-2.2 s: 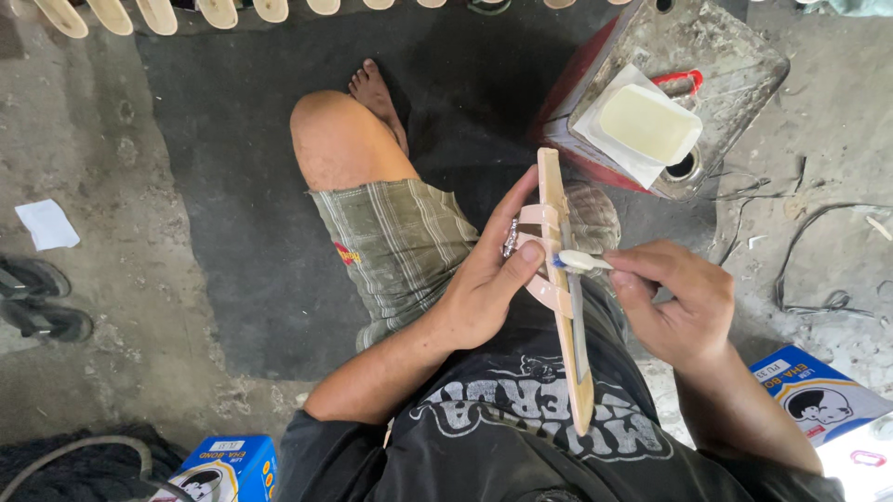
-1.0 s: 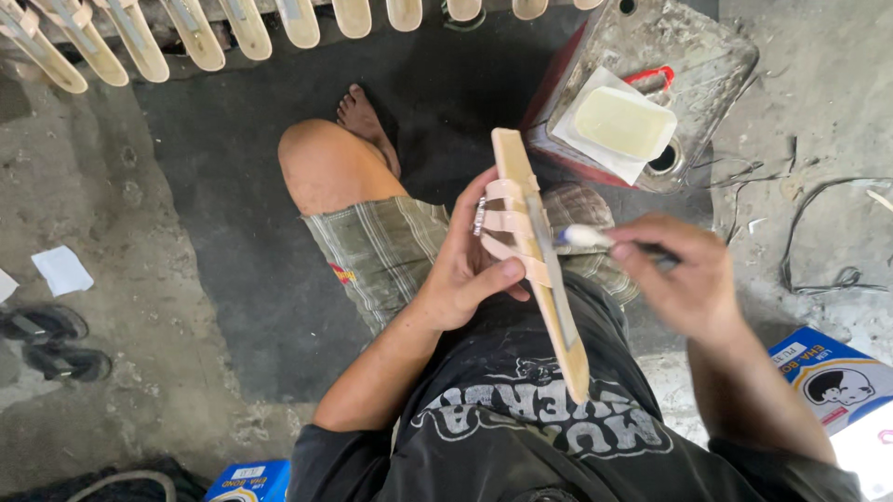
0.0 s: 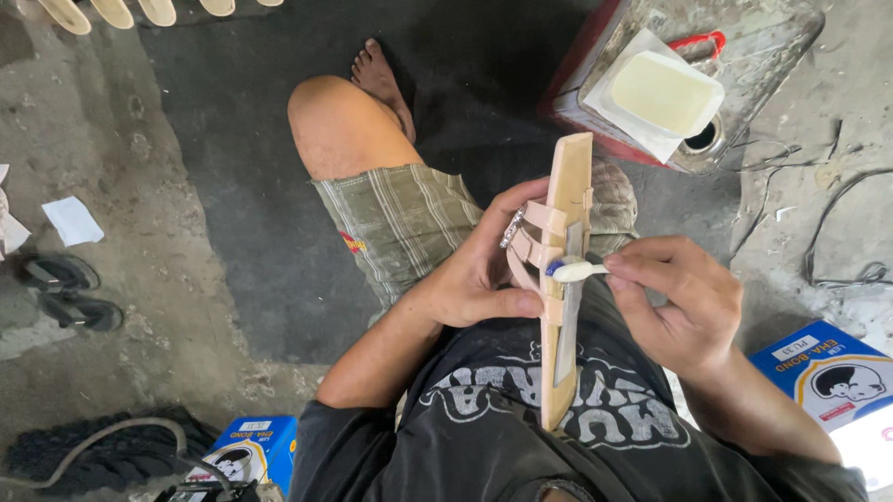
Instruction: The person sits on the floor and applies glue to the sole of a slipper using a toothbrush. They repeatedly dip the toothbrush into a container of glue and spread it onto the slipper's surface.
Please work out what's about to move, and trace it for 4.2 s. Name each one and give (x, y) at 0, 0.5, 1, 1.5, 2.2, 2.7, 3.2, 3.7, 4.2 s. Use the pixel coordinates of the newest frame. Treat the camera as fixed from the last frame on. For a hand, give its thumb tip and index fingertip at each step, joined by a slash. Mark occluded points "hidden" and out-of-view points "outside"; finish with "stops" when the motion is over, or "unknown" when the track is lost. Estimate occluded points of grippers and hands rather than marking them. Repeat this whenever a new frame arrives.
white and blue toothbrush: (600, 269) (606, 275) (610, 289) (619, 283) (672, 355) (760, 219) (708, 127) (627, 252) (613, 266)
pink multi-strap sandal with buckle: (562, 276) (564, 274) (547, 248) (558, 258) (554, 196) (602, 190) (511, 186) (554, 224) (561, 222)
left hand: (540, 312)/(544, 188) (550, 312)/(546, 188) (530, 258)/(513, 156) (548, 280)/(530, 165) (513, 178)/(494, 120) (564, 217)/(549, 143) (538, 217)/(491, 146) (549, 227)/(541, 240) (560, 220)/(553, 242)
right hand: (612, 268)/(618, 261) (619, 272)/(624, 266) (621, 284)/(625, 279) (632, 282)/(631, 273) (619, 304)/(657, 286) (696, 222)/(712, 199) (708, 133)/(709, 124) (631, 263)/(629, 244) (615, 272)/(622, 256)

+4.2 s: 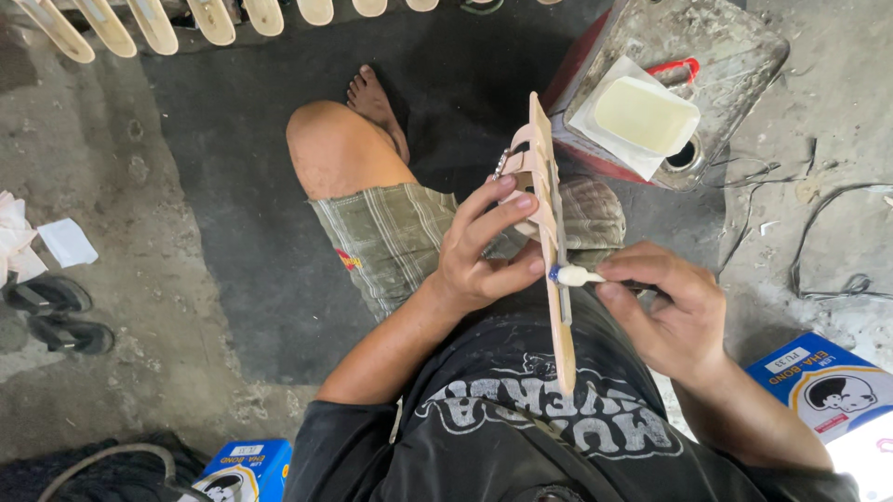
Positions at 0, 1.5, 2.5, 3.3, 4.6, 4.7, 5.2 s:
white and blue toothbrush: (600, 279) (811, 260) (689, 128) (610, 264) (663, 173) (662, 181) (650, 203)
pink multi-strap sandal with buckle: (548, 237) (561, 228) (509, 217) (555, 242) (576, 253) (576, 254) (568, 268)
left hand: (549, 235)/(541, 256) (527, 230)/(550, 273) (528, 254)/(499, 179) (556, 272)/(558, 209) (543, 292)/(576, 216) (543, 295)/(577, 218) (538, 307)/(569, 225)
right hand: (603, 285)/(608, 269) (761, 279)/(741, 255) (701, 147)/(697, 131) (620, 278)/(617, 259) (667, 189)/(681, 169) (667, 189)/(677, 181) (665, 209)/(674, 200)

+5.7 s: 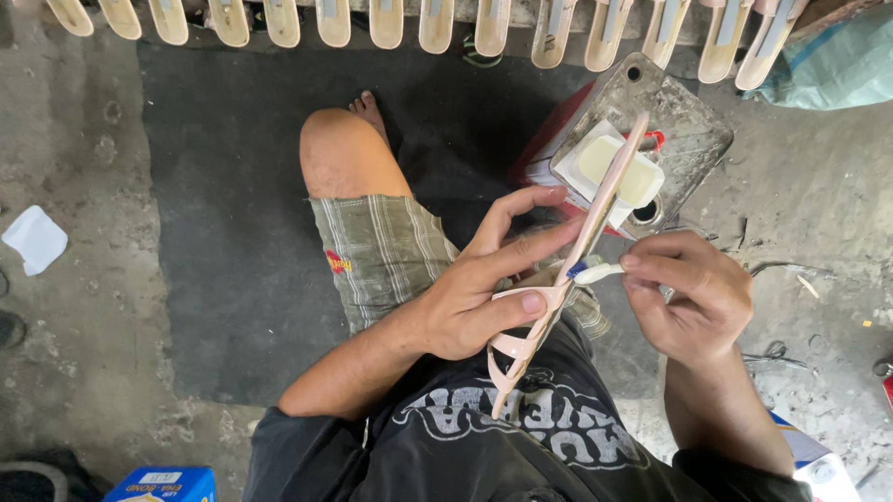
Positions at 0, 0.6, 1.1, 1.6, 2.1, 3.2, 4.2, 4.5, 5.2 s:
white and blue toothbrush: (617, 268) (580, 300) (584, 290) (571, 308) (573, 317) (635, 244) (553, 318) (650, 223) (697, 160)
pink multi-strap sandal with buckle: (569, 272) (553, 241) (550, 245) (543, 236) (540, 229) (506, 214) (534, 209) (519, 203) (543, 196)
left hand: (537, 302)/(568, 230) (519, 270)/(536, 197) (524, 268)/(535, 194) (519, 260)/(525, 190) (515, 254)/(518, 181) (481, 196)/(506, 172) (504, 204)/(524, 171) (494, 224)/(481, 174) (402, 272)/(320, 219)
right hand: (627, 265)/(634, 261) (589, 297)/(595, 292) (593, 294)/(599, 288) (581, 309)/(583, 299) (585, 317)/(586, 307) (642, 253)/(638, 237) (572, 320)/(570, 310) (620, 242)/(599, 230) (631, 208)/(625, 164)

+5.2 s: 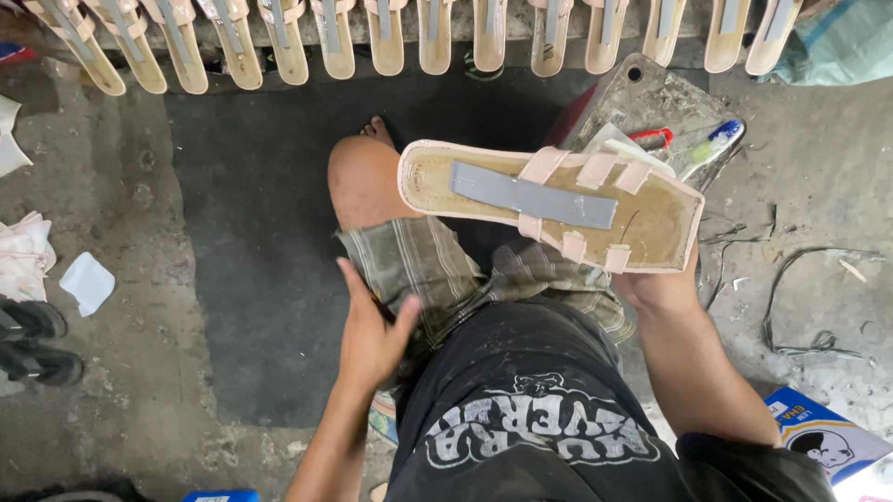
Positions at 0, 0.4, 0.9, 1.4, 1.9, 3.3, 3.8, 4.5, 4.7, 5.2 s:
white and blue toothbrush: (700, 158) (678, 169) (712, 208) (696, 276) (672, 257) (870, 184) (799, 164) (812, 197) (822, 213) (854, 264)
pink multi-strap sandal with buckle: (551, 205) (562, 238) outside outside outside stops
left hand: (418, 291)/(336, 247) (515, 304)/(523, 199) (466, 58)/outside unknown
right hand: (637, 212)/(629, 168) (625, 230)/(614, 192) (665, 215)/(676, 208) (645, 248)/(643, 265) (635, 241)/(637, 247) (853, 164)/(859, 168) (791, 177)/(779, 181) (797, 194)/(787, 209) (797, 197)/(793, 221) (796, 239)/(780, 264)

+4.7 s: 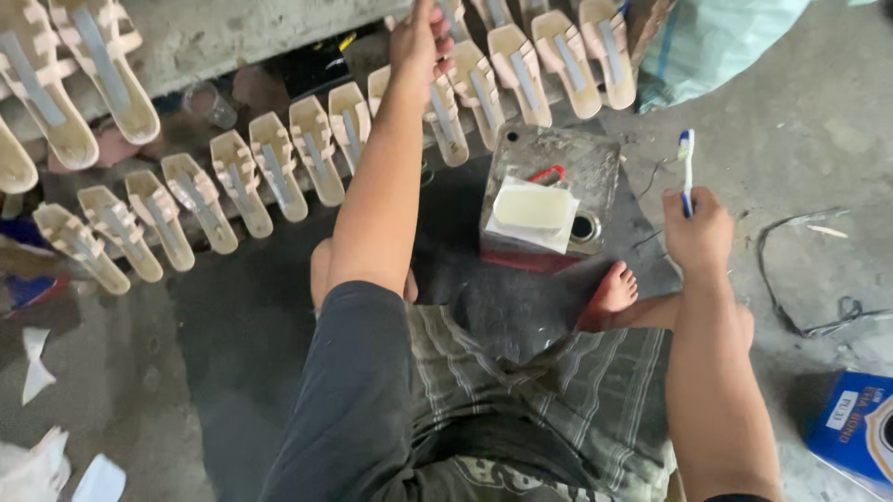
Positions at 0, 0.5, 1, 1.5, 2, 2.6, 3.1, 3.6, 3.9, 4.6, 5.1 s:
white and blue toothbrush: (688, 174) (731, 201) (572, 333) (560, 322) (562, 216) (534, 329) (523, 330) (519, 351) (526, 348) (526, 362) (532, 358)
pink wide-strap slipper: outside outside (531, 278) (479, 362) (460, 323) (480, 310) (490, 310) (491, 316) (501, 334) (508, 351) (518, 365)
left hand: outside (446, 80)/(456, 96) (494, 366)/(508, 365) (416, 307)/(455, 304) (456, 352)/(415, 288) (487, 356)/(444, 313) (499, 364)/(461, 321) (497, 371)/(457, 324) (496, 391)/(459, 326) (497, 404)/(463, 318) (490, 414)/(482, 310)
right hand: (658, 170)/(675, 191) (672, 200)/(681, 227) (527, 382)/(544, 362) (557, 350)/(564, 339) (571, 223)/(563, 212) (543, 337)/(540, 321) (531, 338)/(530, 327) (524, 356)/(523, 346) (532, 353)/(530, 345) (534, 362)/(533, 354) (540, 352)/(540, 346)

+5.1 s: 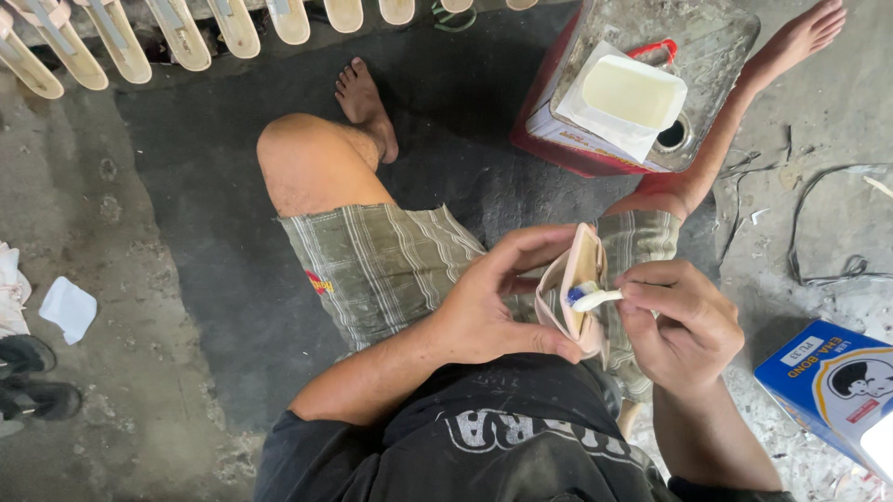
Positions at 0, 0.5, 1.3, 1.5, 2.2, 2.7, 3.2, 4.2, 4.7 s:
white and blue toothbrush: (614, 296) (624, 293) (629, 321) (740, 326) (676, 121) (609, 259) (596, 282) (599, 278) (607, 293)
pink wide-strap slipper: (575, 290) (581, 321) (579, 342) (559, 305) (513, 278) (542, 273) (549, 280) (555, 294) (545, 262)
left hand: (567, 357)/(569, 229) (561, 370)/(579, 242) (559, 367)/(586, 247) (526, 291)/(553, 220) (491, 243)/(502, 196) (524, 245)/(514, 177) (531, 264)/(521, 188) (540, 274)/(530, 197) (534, 254)/(500, 176)
right hand: (624, 290)/(632, 286) (633, 285)/(642, 282) (655, 316)/(652, 305) (747, 313)/(724, 295) (682, 138)/(683, 131) (613, 263)/(615, 250) (604, 281)/(608, 272) (610, 278)/(615, 270) (619, 293)/(622, 283)

